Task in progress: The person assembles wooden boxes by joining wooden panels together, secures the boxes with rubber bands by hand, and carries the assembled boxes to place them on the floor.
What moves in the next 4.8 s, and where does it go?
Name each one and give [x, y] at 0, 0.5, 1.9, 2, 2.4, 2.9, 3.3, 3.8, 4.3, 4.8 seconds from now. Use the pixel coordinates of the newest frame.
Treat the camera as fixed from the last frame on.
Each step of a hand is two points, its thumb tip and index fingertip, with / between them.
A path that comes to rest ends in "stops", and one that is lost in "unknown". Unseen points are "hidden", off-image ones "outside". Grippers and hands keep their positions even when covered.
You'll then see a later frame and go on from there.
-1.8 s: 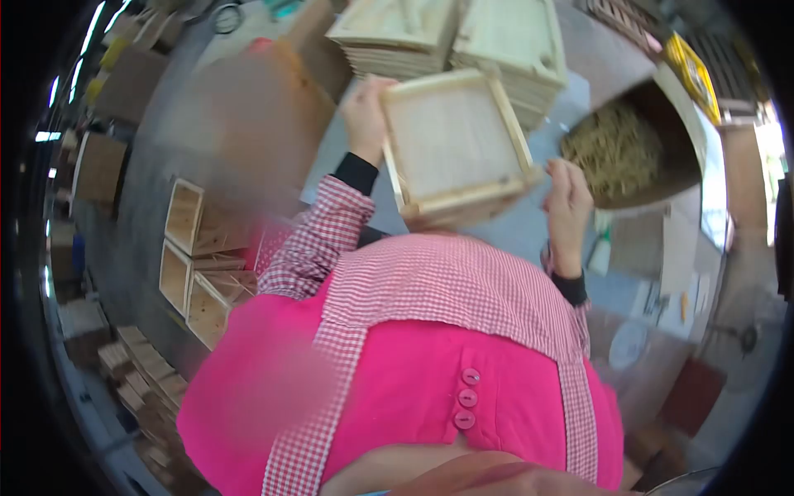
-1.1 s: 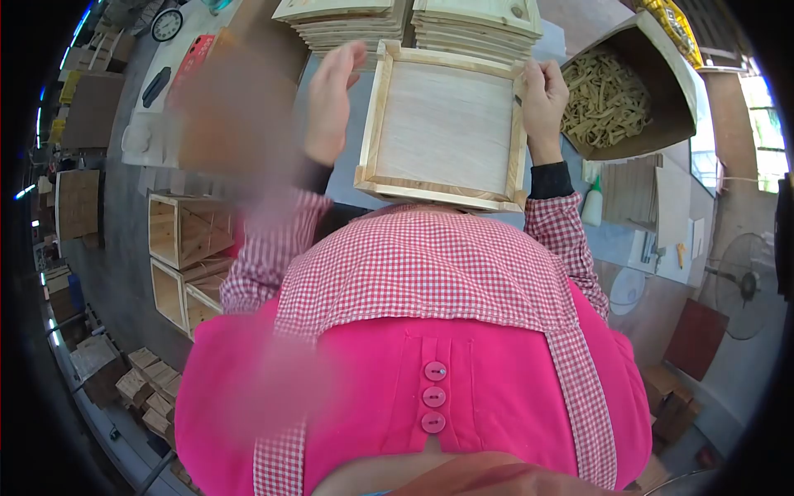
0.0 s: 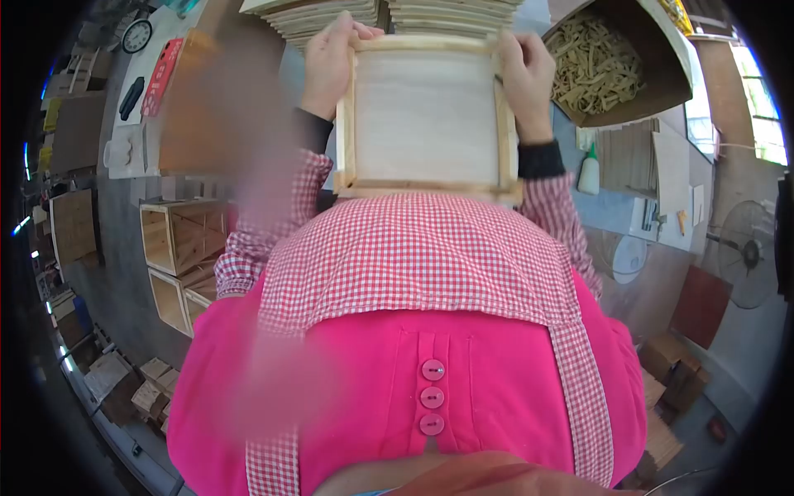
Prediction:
open wooden box: [428, 119] [418, 99] [402, 116] [404, 116] [401, 116] [396, 115] [402, 107] stops
tan rubber band: hidden hidden hidden hidden [537, 71] [503, 113] [517, 47] [380, 78] [394, 102] [399, 173]
left hand: [349, 16]/[373, 40] [287, 47]/[320, 51] [317, 25]/[340, 35] [318, 22]/[337, 30] [314, 18]/[337, 28] [305, 31]/[316, 31] [458, 69]/outside [314, 85]/[282, 93] [295, 134]/[284, 127] [321, 178]/[306, 178]
right hand: [507, 33]/[502, 43] [537, 72]/[522, 76] [489, 25]/[482, 36] [500, 13]/[493, 24] [530, 71]/[534, 70] [505, 130]/[508, 134] [511, 105]/[527, 100] [474, 126]/[506, 112] [521, 127]/[552, 120] [484, 183]/[517, 177]

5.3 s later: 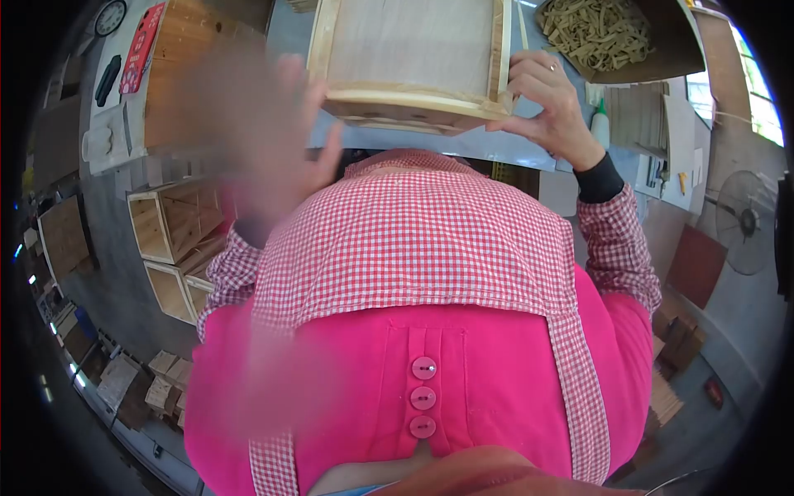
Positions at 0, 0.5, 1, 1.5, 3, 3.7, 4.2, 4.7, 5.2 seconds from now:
open wooden box: [412, 60] [410, 57] [412, 91] [439, 46] [457, 59] [450, 63] [521, 75] [603, 111] [461, 56]
tan rubber band: [409, 104] [374, 99] [413, 105] [471, 127] [454, 129] [443, 123] hidden hidden hidden
tan rubber band: [403, 123] [411, 134] [420, 147] hidden [443, 162] [440, 150] [446, 153] [454, 158] [464, 164]
left hand: [344, 116]/[326, 71] [499, 109]/[480, 73] [335, 22]/[334, 3] [349, 72]/[349, 60] [366, 28]/[383, 31] [337, 47]/[364, 51] [460, 57]/[476, 59] outside [339, 86]/[380, 65]
right hand: [491, 114]/[523, 99] [515, 48]/[518, 29] [512, 61]/[500, 70] [538, 25]/[516, 14] [547, 60]/[542, 29] [547, 71]/[536, 56] [553, 123]/[544, 109] [669, 194]/[654, 140] [551, 125]/[541, 98]

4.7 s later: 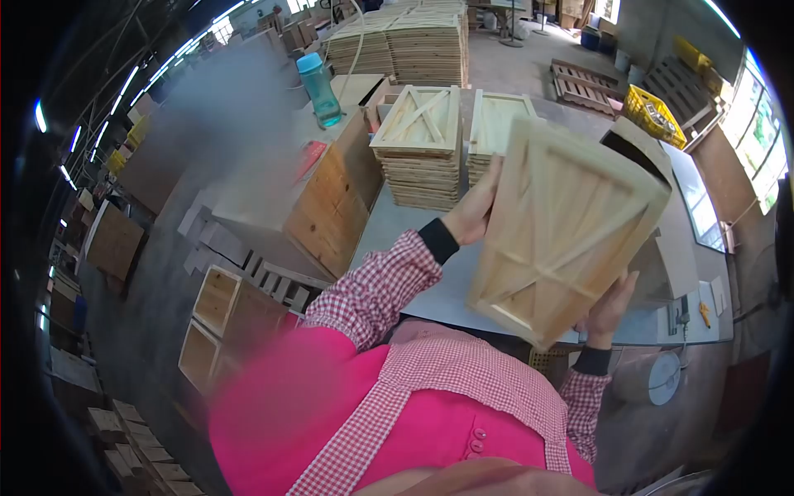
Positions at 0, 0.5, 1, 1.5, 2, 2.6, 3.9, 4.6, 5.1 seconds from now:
open wooden box: [564, 233] [494, 234] [505, 212] [466, 237] [445, 243] [457, 225] [490, 231] [485, 223] [479, 244]
tan rubber band: [487, 298] [492, 294] [424, 258] [401, 236] [390, 260] [423, 209] hidden hidden hidden
left hand: [502, 159]/[532, 170] [427, 235]/[449, 234] [422, 237]/[432, 241] [398, 245]/[406, 246] [404, 245]/[415, 246] [442, 160]/[440, 171] [508, 199]/[516, 168] [570, 245]/[560, 235] [443, 236]/[430, 238]
right hand: [635, 273]/[615, 247] [559, 282]/[552, 266] [473, 256]/[467, 231] [443, 279]/[424, 261] [441, 273]/[422, 256] [447, 275]/[427, 255] [535, 187]/[534, 170] [549, 273]/[552, 252] [538, 243]/[535, 228]

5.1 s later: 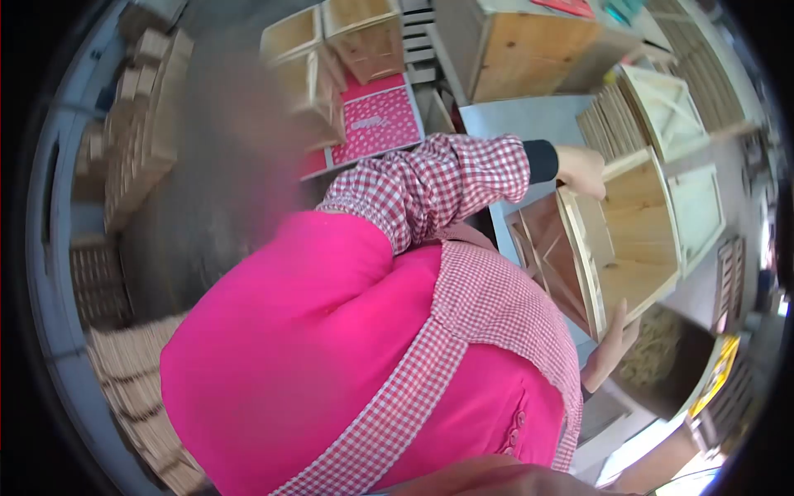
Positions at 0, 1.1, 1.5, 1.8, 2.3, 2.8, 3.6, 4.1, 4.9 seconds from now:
open wooden box: [602, 242] [372, 82] [368, 81] [357, 72] [357, 74] [378, 85] [284, 114] [202, 102] [151, 89]
open wooden box: [301, 102] [301, 102] [301, 102] [301, 102] [281, 100] [314, 105] [190, 193] [186, 240] [150, 198]
open wooden box: [293, 37] [293, 37] [293, 37] [293, 37] [293, 37] [289, 46] [150, 216] hidden hidden
open wooden box: [365, 35] [365, 35] [365, 35] [365, 35] [345, 20] [362, 24] [294, 43] [213, 43] [157, 56]
left hand: [595, 198]/[584, 182] [332, 102]/[326, 102] [323, 96]/[312, 88] [326, 92]/[306, 80] [317, 95]/[304, 82] [293, 83]/[293, 80] [169, 203]/[170, 209] [175, 269]/[177, 277] [144, 203]/[151, 204]
right hand: [621, 307]/[631, 295] [415, 88]/[423, 87] [409, 81]/[417, 81] [360, 29]/[363, 21] [341, 43]/[347, 43] [364, 61]/[362, 47] [279, 81]/[294, 68] [206, 70]/[210, 64] [153, 74]/[157, 68]

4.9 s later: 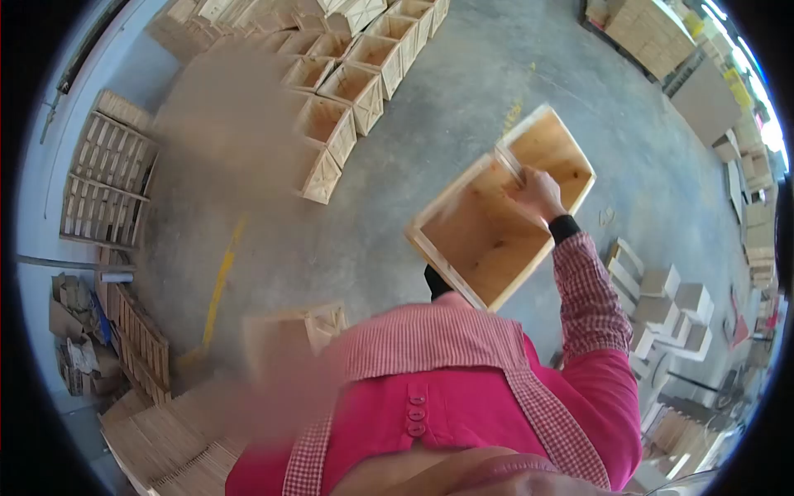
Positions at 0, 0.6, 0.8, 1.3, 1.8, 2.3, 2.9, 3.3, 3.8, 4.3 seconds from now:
open wooden box: [481, 233] [453, 73] [446, 59] [432, 54] [433, 55] [442, 65] [422, 96] [413, 92] stops
open wooden box: [298, 341] [335, 227] [346, 203] [382, 116] [425, 119] [419, 107] [394, 128] [385, 126] stops
open wooden box: hidden hidden hidden hidden [403, 158] [395, 142] [368, 166] [360, 166] stops
open wooden box: [548, 159] [485, 31] [473, 22] [452, 25] [446, 27] [455, 34] [435, 60] stops
left hand: [286, 351]/[293, 345] [331, 257]/[346, 266] [333, 243]/[342, 254] [386, 143]/[387, 146] [430, 150]/[421, 147] [415, 126]/[415, 137] [382, 147]/[378, 159] [389, 145]/[371, 158] [475, 142]/[471, 146] [705, 178]/[697, 184]
right hand: [508, 191]/[524, 187] [460, 47]/[465, 45] [452, 40]/[457, 37] [438, 38]/[441, 36] [433, 41]/[437, 39] [445, 51]/[449, 48] [425, 80]/[429, 75] [424, 75]/[424, 67] [472, 99]/[476, 97] [446, 140]/[442, 134]

